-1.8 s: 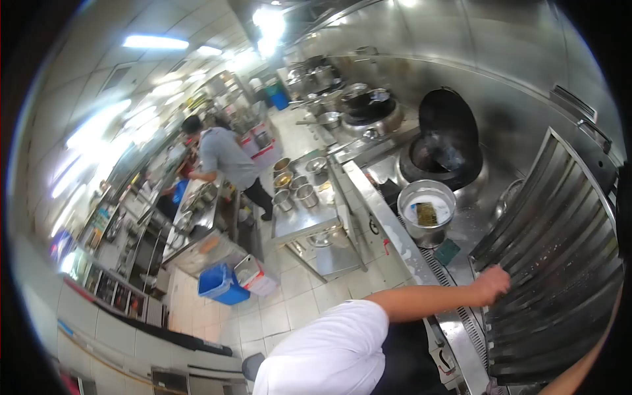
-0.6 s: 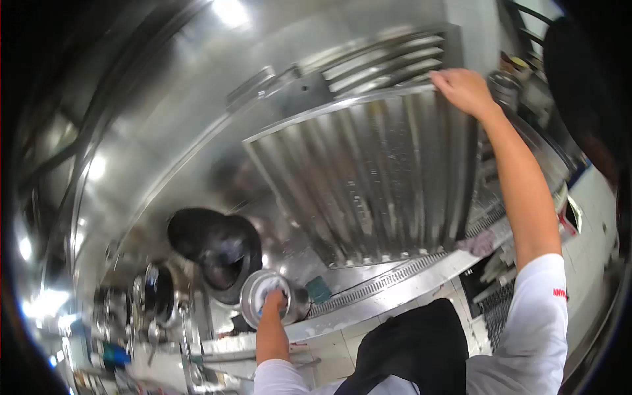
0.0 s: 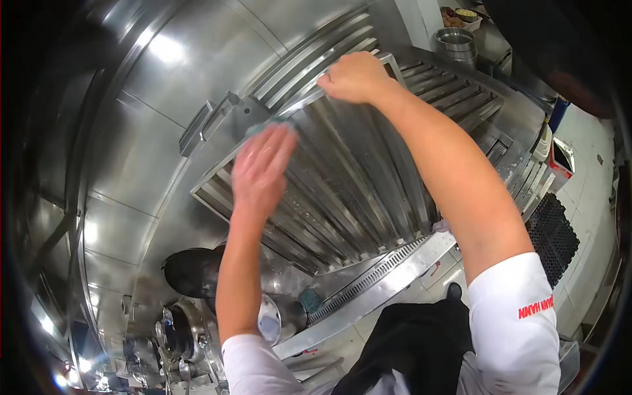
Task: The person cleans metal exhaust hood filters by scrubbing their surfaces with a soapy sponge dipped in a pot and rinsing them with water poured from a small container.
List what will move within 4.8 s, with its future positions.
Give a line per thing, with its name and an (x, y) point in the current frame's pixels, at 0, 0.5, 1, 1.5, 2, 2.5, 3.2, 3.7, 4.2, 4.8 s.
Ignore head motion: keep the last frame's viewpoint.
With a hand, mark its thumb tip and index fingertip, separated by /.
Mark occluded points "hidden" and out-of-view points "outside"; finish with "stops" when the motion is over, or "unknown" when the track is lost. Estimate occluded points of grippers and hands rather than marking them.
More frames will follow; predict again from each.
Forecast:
steel baffle hood filter: (321, 178) (343, 172) (344, 172) (341, 167) (308, 182) (312, 190) (303, 191) (307, 188) (310, 189) (310, 193)
green scouring sponge: (267, 130) (307, 149) (303, 131) (324, 162) (341, 189) (324, 138) (310, 141) (300, 131) (335, 178) (374, 238)
left hand: (279, 163)/(291, 140) (336, 173)/(345, 149) (331, 163)/(343, 141) (380, 241)/(392, 227) (358, 193)/(341, 180) (341, 148)/(323, 132) (326, 146)/(301, 143) (321, 136)/(292, 139) (350, 172)/(324, 176) (370, 243)/(361, 239)
right hand: (324, 77)/(345, 83) (324, 80)/(340, 85) (323, 81)/(337, 85) (325, 79)/(335, 84) (322, 78)/(339, 82) (319, 79)/(336, 83) (318, 80)/(332, 83) (319, 79)/(333, 79) stops

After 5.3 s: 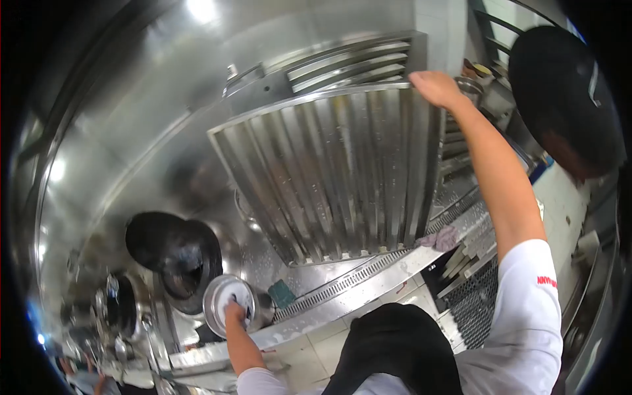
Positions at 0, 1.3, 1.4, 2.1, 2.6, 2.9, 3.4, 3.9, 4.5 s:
steel baffle hood filter: (336, 173) (378, 154) (380, 161) (386, 162) (377, 150) (359, 160) (355, 163) (354, 173) (347, 168)
green scouring sponge: (233, 300) (399, 160) (395, 100) (388, 125) (386, 148) (390, 194) (387, 169) (383, 235) (383, 220)
left hand: (237, 305)/(232, 300) (386, 169)/(404, 154) (387, 120)/(404, 106) (392, 155)/(408, 140) (395, 173)/(401, 154) (407, 190)/(383, 180) (409, 158)/(378, 157) (389, 223)/(377, 233) (385, 210)/(379, 220)
right hand: (413, 74)/(416, 81) (406, 77)/(410, 88) (404, 77)/(409, 88) (404, 78)/(409, 90) (404, 79)/(410, 88) (400, 75)/(408, 86) (399, 77)/(401, 85) (397, 77)/(396, 78) (395, 75)/(396, 76)

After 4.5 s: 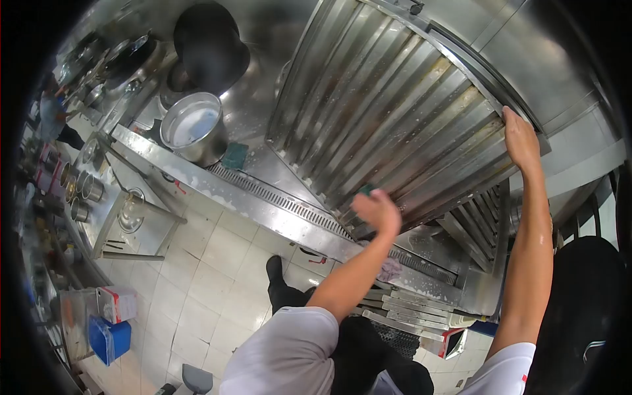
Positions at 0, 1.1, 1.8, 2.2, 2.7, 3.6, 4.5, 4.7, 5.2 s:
steel baffle hood filter: (390, 118) (378, 98) (373, 96) (379, 108) (386, 111) (352, 85) (342, 111) (339, 114) (353, 95)
green scouring sponge: (366, 193) (195, 139) (455, 114) (452, 117) (428, 127) (448, 121) (350, 197) (403, 147) (452, 107)
left hand: (376, 186)/(364, 190) (193, 141)/(196, 135) (424, 148)/(450, 142) (426, 150)/(443, 146) (406, 155)/(423, 154) (444, 148)/(439, 111) (357, 189)/(344, 188) (412, 163)/(386, 149) (442, 155)/(457, 128)
right hand: (506, 106)/(505, 114) (468, 103)/(502, 112) (480, 70)/(474, 91) (478, 77)/(467, 92) (475, 72)/(465, 89) (473, 68)/(467, 82) (449, 61)/(467, 86) (446, 60)/(464, 83) (459, 52)/(458, 60)

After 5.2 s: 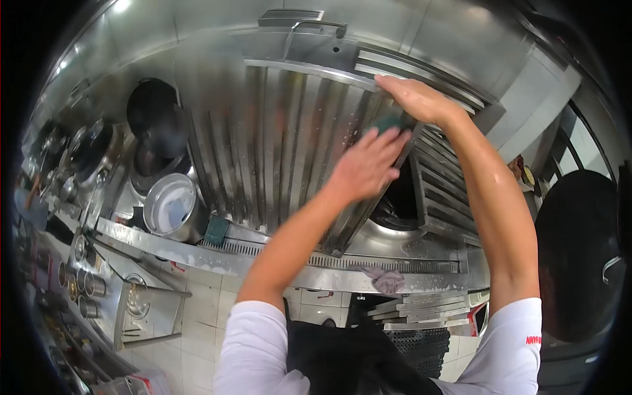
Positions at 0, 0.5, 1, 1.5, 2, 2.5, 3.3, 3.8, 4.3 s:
steel baffle hood filter: (296, 153) (302, 151) (301, 149) (306, 150) (277, 148) (278, 152) (306, 166) (302, 153) (336, 164)
green scouring sponge: (389, 126) (387, 153) (384, 178) (341, 256) (377, 85) hidden hidden hidden hidden
left hand: (395, 174)/(400, 144) (403, 148)/(426, 137) (372, 209)/(391, 198) (334, 264)/(347, 258) (394, 119)/(405, 113) (264, 58)/(273, 58) (227, 61)/(222, 66) (476, 185)/(459, 170) (146, 161)/(150, 157)
right hand: (376, 76)/(381, 78) (363, 77)/(372, 85) (359, 80)/(376, 92) (373, 85)/(380, 97) (421, 94)/(416, 105) (457, 116)/(436, 125) (502, 169)/(482, 161) (487, 175)/(495, 172) (490, 157)/(497, 152)

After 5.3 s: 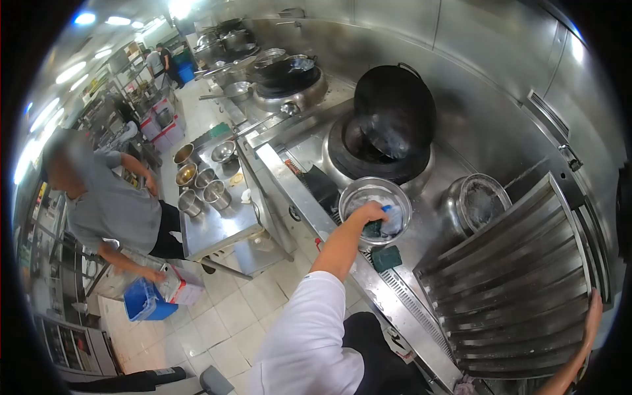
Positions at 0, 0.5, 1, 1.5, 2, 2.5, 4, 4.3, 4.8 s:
steel baffle hood filter: (513, 291) (525, 282) (534, 292) (531, 295) (534, 301) (541, 299) (527, 285) (536, 287) (530, 280)
green scouring sponge: (372, 228) (428, 229) (499, 228) (475, 252) (532, 194) hidden hidden hidden hidden
small clear container with blue cap: (391, 216) (415, 209) (489, 245) (475, 262) (538, 214) (549, 192) (517, 217) (481, 240) (491, 224)
left hand: (388, 218)/(382, 211) (421, 208)/(422, 196) (491, 247)/(511, 250) (468, 259)/(482, 265) (515, 215)/(541, 203) (532, 207)/(540, 178) (509, 229)/(514, 209) (474, 236)/(477, 225) (372, 221)/(372, 215)
right hand: (597, 291)/(595, 287) (589, 262)/(586, 267) (588, 249)/(581, 260) (589, 250)/(582, 260) (590, 249)/(582, 258) (590, 247)/(581, 254) (583, 238)/(590, 248) (581, 238)/(588, 254) (580, 238)/(588, 254)

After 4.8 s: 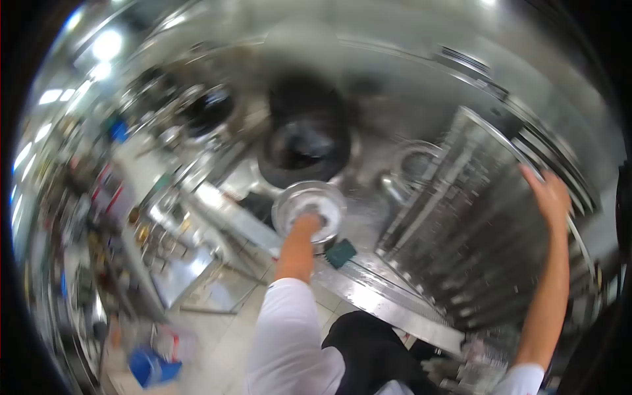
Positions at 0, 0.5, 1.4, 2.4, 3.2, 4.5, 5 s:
steel baffle hood filter: (484, 227) (501, 236) (507, 241) (507, 233) (511, 233) (514, 247) (515, 245)
small clear container with blue cap: (410, 187) (410, 164) (493, 150) (436, 221) (471, 174) (517, 176) (493, 190)
left hand: (315, 224)/(314, 218) (400, 165)/(416, 147) (481, 157)/(492, 151) (431, 222)/(434, 220) (457, 184)/(456, 164) (513, 184)/(516, 168) (479, 209)/(488, 201)

